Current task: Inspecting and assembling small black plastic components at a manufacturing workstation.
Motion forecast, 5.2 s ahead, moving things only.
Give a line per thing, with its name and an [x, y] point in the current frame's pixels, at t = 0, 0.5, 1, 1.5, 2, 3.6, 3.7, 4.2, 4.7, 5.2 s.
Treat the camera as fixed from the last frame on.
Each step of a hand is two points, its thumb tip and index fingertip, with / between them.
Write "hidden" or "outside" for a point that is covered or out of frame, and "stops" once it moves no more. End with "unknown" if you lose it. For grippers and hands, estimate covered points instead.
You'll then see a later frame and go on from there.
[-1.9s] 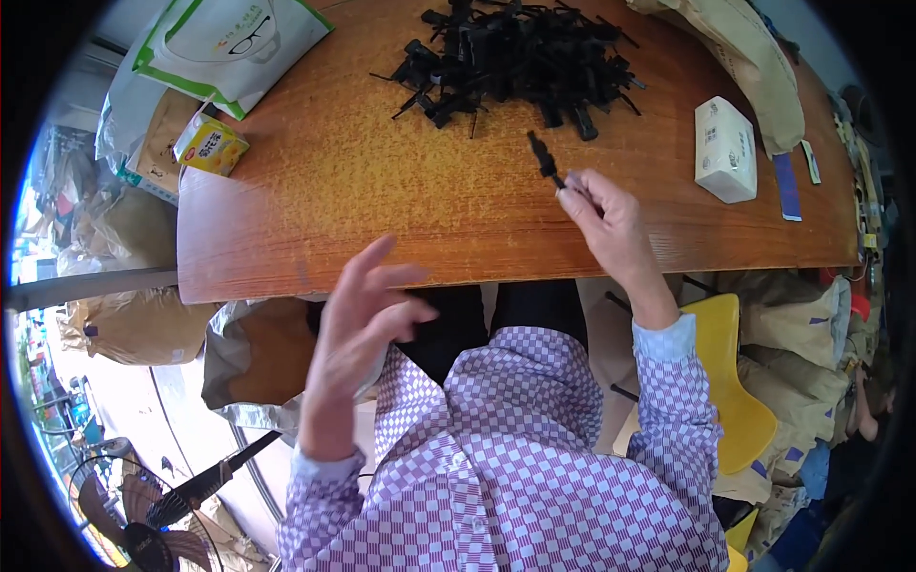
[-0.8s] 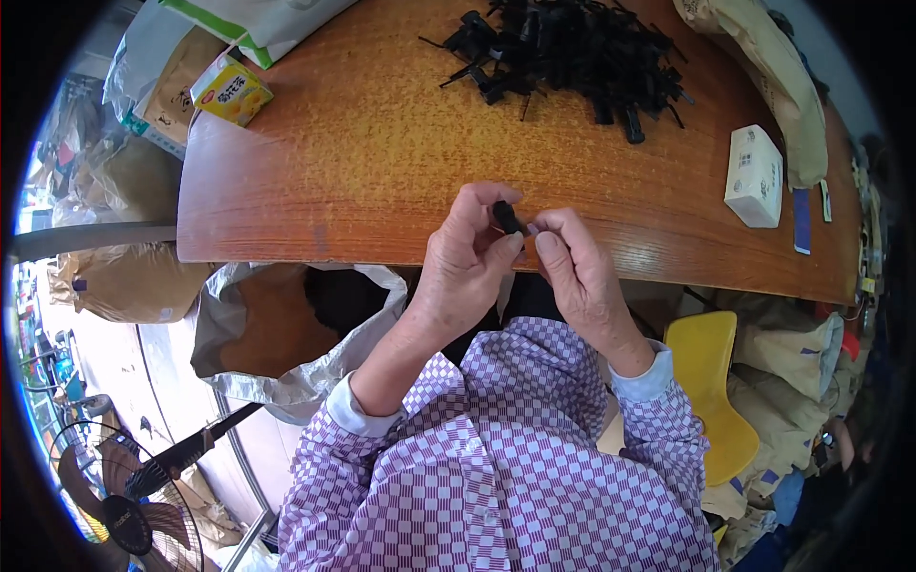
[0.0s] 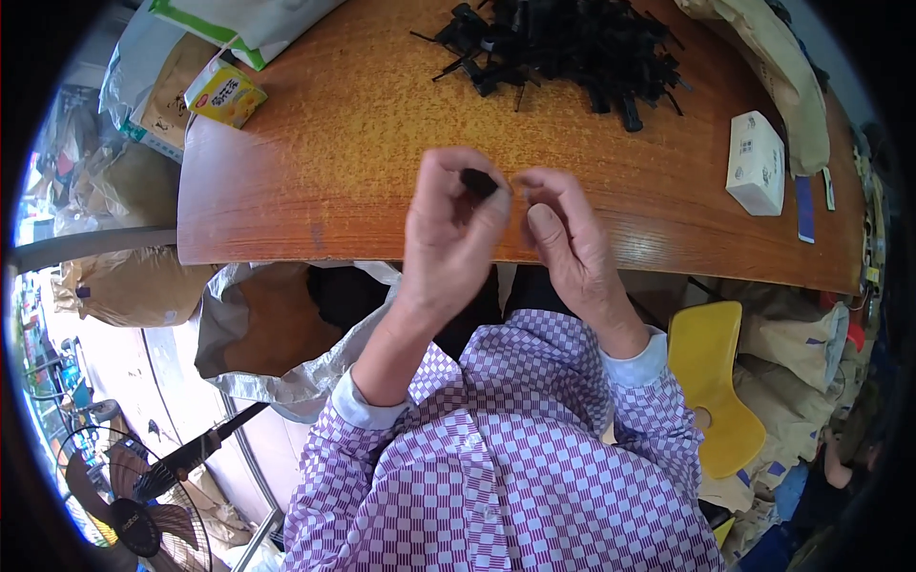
small black plastic part: [478, 183] [575, 229] [547, 218] [492, 207] [474, 212] [507, 231] [502, 229] [476, 229] [491, 227] [516, 222]
small metal blade tool: [524, 190] [611, 198] [579, 201] [498, 214] [477, 215] [542, 232] [535, 232] [494, 237] [499, 233] [524, 222]
left hand: [502, 199]/[492, 172] [566, 219]/[583, 181] [544, 236]/[557, 187] [487, 228]/[490, 183] [464, 231]/[474, 190] [506, 254]/[509, 211] [502, 254]/[502, 208] [482, 254]/[475, 201] [494, 255]/[495, 205] [512, 232]/[522, 194]
right hand: [528, 208]/[512, 194] [605, 223]/[582, 201] [573, 211]/[553, 192] [509, 214]/[486, 189] [483, 218]/[463, 195] [541, 244]/[539, 199] [537, 242]/[529, 203] [502, 239]/[477, 219] [504, 238]/[489, 216] [532, 228]/[512, 209]

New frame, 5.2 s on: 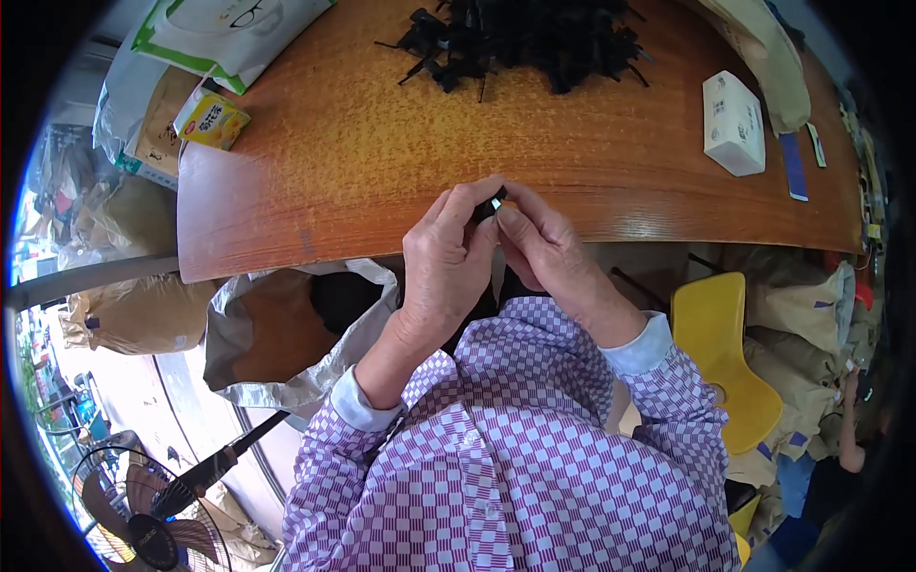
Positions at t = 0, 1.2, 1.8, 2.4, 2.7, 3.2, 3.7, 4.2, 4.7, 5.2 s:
small black plastic part: [488, 206] [509, 219] [462, 211] hidden hidden hidden hidden hidden hidden hidden
small black plastic part: hidden hidden hidden hidden hidden [492, 102] [556, 106] [527, 204] [517, 311] [509, 331]
small black plastic part: hidden hidden hidden hidden hidden hidden [434, 97] [414, 97] stops
small black plastic part: hidden hidden hidden hidden hidden [482, 118] [531, 97] stops
small metal blade tool: [497, 204] hidden [472, 211] outside outside [545, 26] [554, 84] [561, 163] [543, 251] [521, 338]
left hand: [486, 216]/[490, 177] [514, 243]/[516, 191] [473, 227]/[463, 194] [308, 312]/[304, 294] [310, 306]/[305, 287] [467, 137]/[460, 78] [437, 110]/[435, 79] [514, 250]/[519, 180] [516, 338]/[508, 303] [509, 347]/[515, 309]
right hand: [504, 209]/[484, 195] [530, 226]/[522, 231] [474, 218]/[469, 218] [492, 15]/outside [515, 0]/[538, 3] [507, 117]/[503, 86] [569, 108]/[560, 88] [546, 192]/[535, 175] [524, 320]/[513, 288] [527, 350]/[511, 304]

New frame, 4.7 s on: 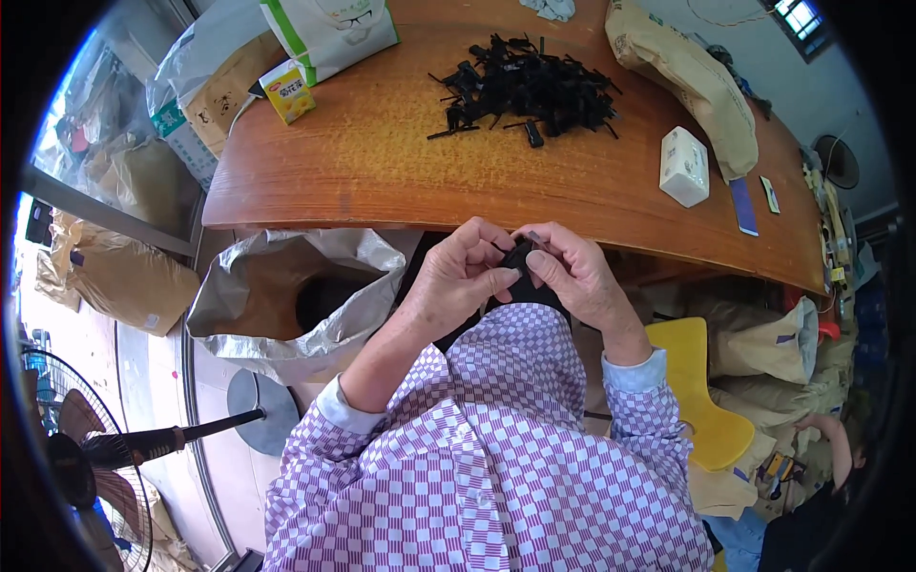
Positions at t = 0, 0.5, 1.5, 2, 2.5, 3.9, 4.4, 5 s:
small black plastic part: [518, 257] [511, 272] [488, 272] [479, 273] [508, 307] [440, 282] hidden hidden
small black plastic part: [454, 119] [454, 119] [454, 119] [454, 119] [454, 119] [454, 119] [458, 120] [458, 255]
small metal blade tool: [538, 218] [520, 280] [493, 279] [531, 271] [527, 285] [451, 280] [459, 106] [462, 237]
left hand: [516, 281]/[512, 250] [510, 289]/[518, 251] [483, 287]/[489, 257] [474, 276]/[482, 244] [505, 316]/[516, 279] [440, 289]/[436, 269] [334, 288]/[325, 264] [469, 289]/[458, 221]
right hand: [524, 261]/[516, 242] [527, 282]/[512, 258] [495, 284]/[491, 260] [520, 286]/[513, 279] [516, 302]/[511, 301] [456, 283]/[451, 279] [446, 110]/[470, 104] [464, 246]/[460, 249]

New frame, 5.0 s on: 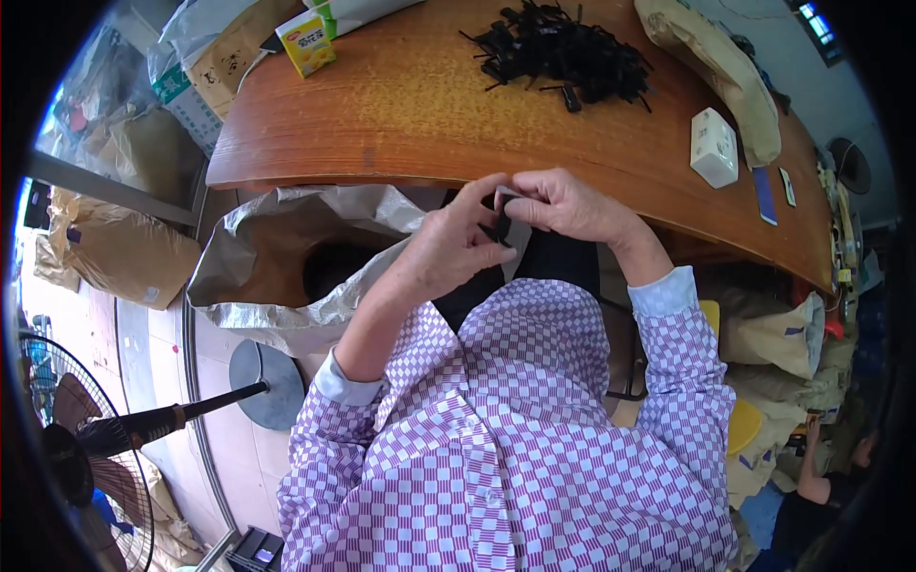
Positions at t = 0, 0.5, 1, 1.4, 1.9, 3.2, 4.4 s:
small black plastic part: [499, 214] [541, 264] [523, 272] [523, 280] [525, 276] [534, 277] hidden
small metal blade tool: [502, 196] [520, 234] [535, 271] [534, 282] hidden [560, 258] [450, 253]
left hand: [508, 252]/[498, 179] [542, 282]/[539, 245] [533, 286]/[529, 258] [530, 290]/[528, 267] [526, 283]/[530, 262] [531, 290]/[544, 252] [379, 254]/[372, 226]
right hand: [505, 205]/[499, 209] [565, 251]/[545, 253] [545, 276]/[532, 282] [541, 286]/[531, 290] [536, 284]/[528, 276] [543, 274]/[535, 261] [456, 255]/[440, 254]

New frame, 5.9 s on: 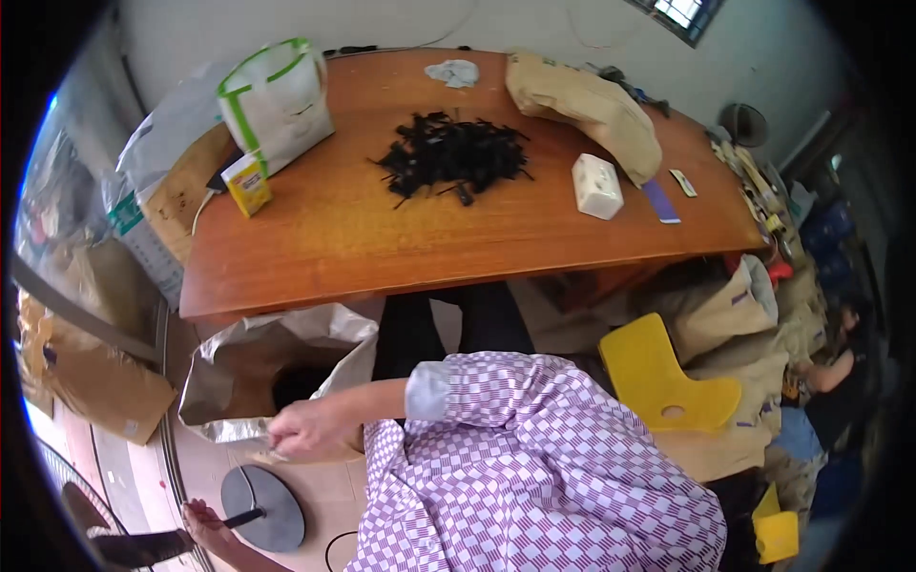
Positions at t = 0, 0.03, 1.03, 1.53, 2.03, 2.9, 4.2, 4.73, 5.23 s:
small black plastic part: [464, 194] [464, 194] [464, 194] [464, 194] [464, 194] [464, 194] [464, 194] [467, 217] [461, 299]
small metal blade tool: hidden hidden hidden [521, 347] [522, 346] [519, 347] [498, 221] [478, 254] [452, 295]
left hand: [177, 505]/[177, 501] [181, 493]/[182, 490] [574, 377]/[575, 371] [518, 361]/[514, 366] [520, 354]/[519, 359] [522, 349]/[521, 354] [435, 266]/[436, 268] [428, 225]/[434, 233] [448, 296]/[466, 296]
right hand: [275, 444]/[274, 442] [296, 443]/[293, 440] [611, 366]/[606, 370] [520, 347]/[516, 361] [522, 348]/[516, 359] [517, 351]/[513, 360] [492, 227]/[498, 223] [480, 234]/[478, 224] [479, 307]/[461, 291]

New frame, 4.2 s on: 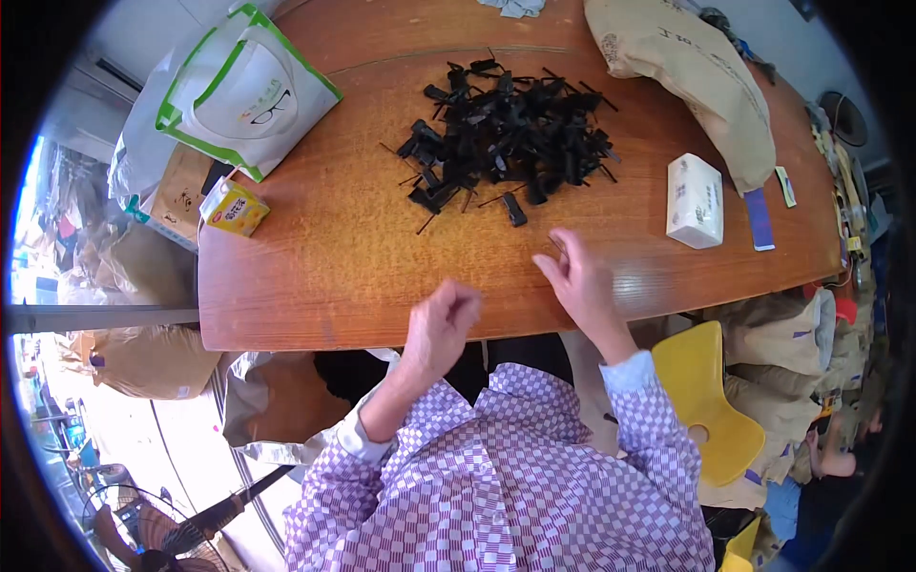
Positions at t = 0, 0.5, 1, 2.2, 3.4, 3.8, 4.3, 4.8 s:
small black plastic part: [514, 209] [518, 251] [485, 409] [443, 427] [452, 433] [435, 430] [399, 423] [414, 438]
small metal blade tool: [560, 247] [523, 308] [482, 370] [449, 411] [466, 410] [446, 415] [440, 318] [435, 201]
left hand: [471, 305]/[472, 305] [462, 260]/[473, 257] [474, 387]/[498, 372] [447, 418]/[443, 399] [458, 427]/[455, 401] [445, 421]/[438, 407] [392, 393]/[399, 391] [421, 403]/[425, 405]
right hand: [549, 256]/[558, 249] [534, 258]/[533, 244] [512, 380]/[491, 376] [457, 417]/[440, 401] [461, 425]/[459, 422] [451, 419]/[446, 419] [433, 295]/[433, 277] [430, 219]/[438, 212]

